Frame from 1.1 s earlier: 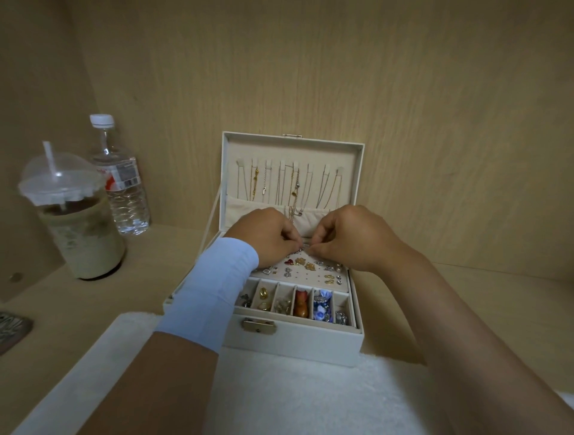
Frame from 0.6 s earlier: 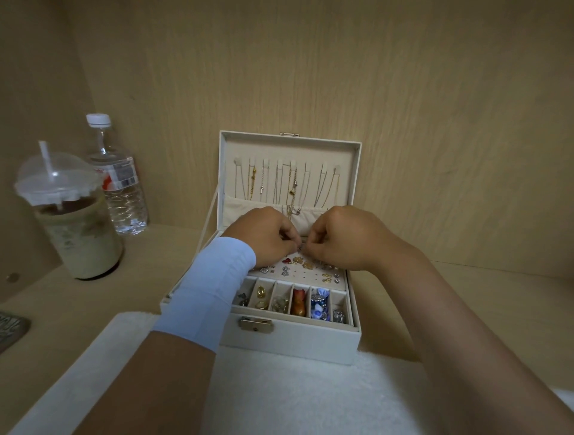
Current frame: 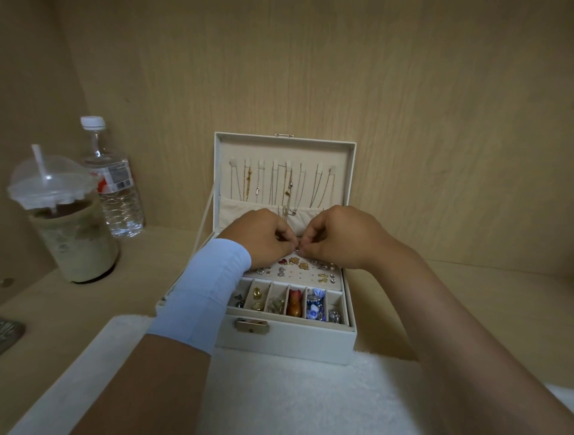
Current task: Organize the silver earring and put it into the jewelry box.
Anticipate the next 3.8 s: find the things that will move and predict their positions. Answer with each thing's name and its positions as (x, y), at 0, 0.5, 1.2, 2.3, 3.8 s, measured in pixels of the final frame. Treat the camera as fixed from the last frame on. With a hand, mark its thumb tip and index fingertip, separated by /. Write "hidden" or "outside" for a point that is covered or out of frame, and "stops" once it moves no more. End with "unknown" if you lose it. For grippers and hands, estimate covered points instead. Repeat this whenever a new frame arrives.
white jewelry box: (275, 274) (275, 274) (275, 274) (266, 266) (252, 268)
left hand: (293, 244)/(300, 246) (292, 244)/(299, 244) (293, 244)/(300, 244) (210, 134)/(197, 118) (189, 289)/(190, 251)
right hand: (298, 249)/(303, 248) (297, 245)/(305, 247) (303, 239)/(305, 238) (352, 160)/(364, 129) (302, 306)/(317, 250)

